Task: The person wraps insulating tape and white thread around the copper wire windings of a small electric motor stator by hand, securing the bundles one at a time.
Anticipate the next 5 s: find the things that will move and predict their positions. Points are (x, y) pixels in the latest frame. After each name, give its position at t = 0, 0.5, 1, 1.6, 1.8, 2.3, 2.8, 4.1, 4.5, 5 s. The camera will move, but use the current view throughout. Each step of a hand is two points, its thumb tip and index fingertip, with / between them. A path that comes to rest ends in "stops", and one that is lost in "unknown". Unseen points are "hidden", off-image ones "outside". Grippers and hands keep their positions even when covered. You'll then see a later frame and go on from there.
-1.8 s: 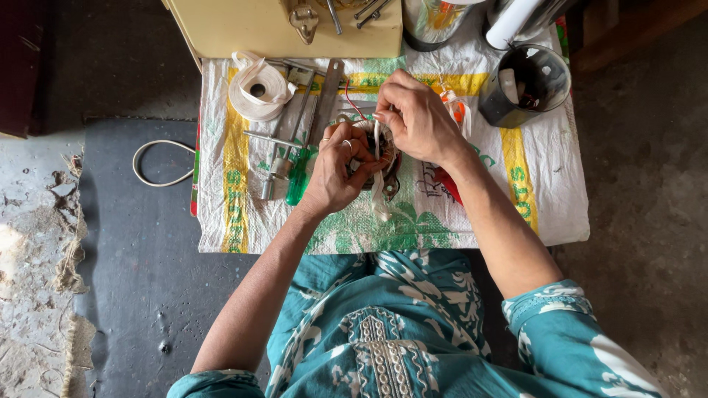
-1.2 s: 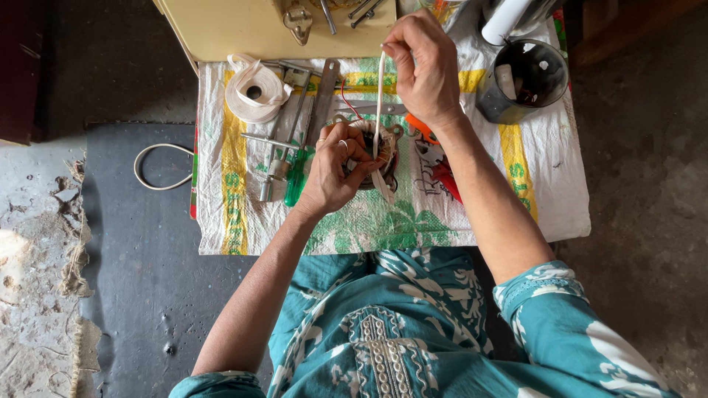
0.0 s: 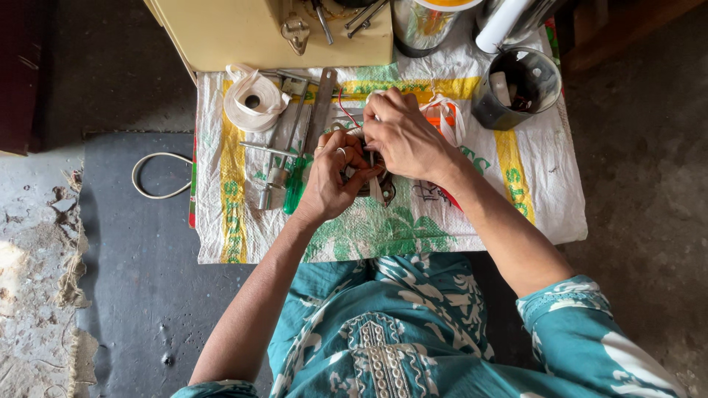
white cloth tape strip: (372, 149) (369, 140) (368, 133) (363, 127) (363, 128) (363, 131) (365, 133) (372, 139) stops
right hand: (375, 142)/(377, 142) (364, 123)/(372, 124) (361, 109)/(369, 110) (378, 188)/(383, 184) (382, 190)/(379, 200) (391, 183)/(390, 190) (372, 192)/(377, 191) (377, 203)/(385, 202) (384, 200)/(389, 186) (381, 209)/(388, 189)

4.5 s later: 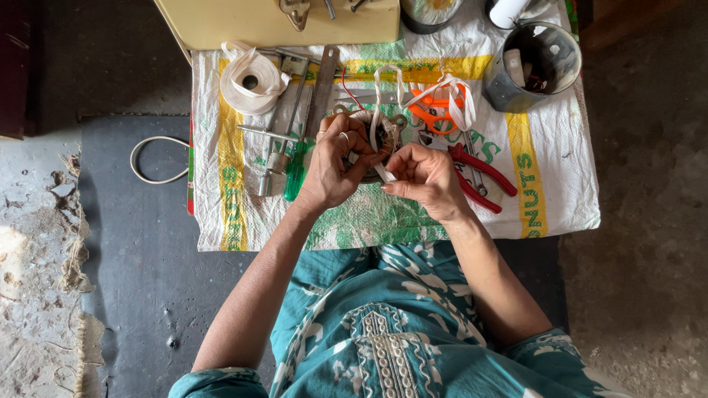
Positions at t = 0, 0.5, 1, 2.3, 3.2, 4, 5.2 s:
white cloth tape strip: (375, 122) (375, 123) (375, 124) (374, 120) (369, 118) (359, 112) (380, 120)
right hand: (387, 186)/(392, 172) (384, 196)/(391, 174) (396, 189)/(385, 177) (396, 204)/(399, 163) (377, 136)/(381, 138) (359, 116)/(363, 110) (383, 167)/(392, 164)

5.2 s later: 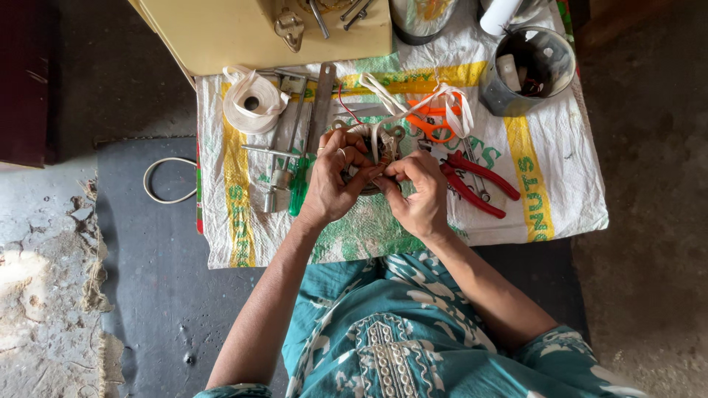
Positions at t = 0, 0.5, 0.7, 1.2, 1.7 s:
right hand: (382, 178)/(390, 175) (381, 179)/(389, 179) (383, 189)/(392, 191) (381, 191)/(389, 190) (369, 197)/(381, 185)

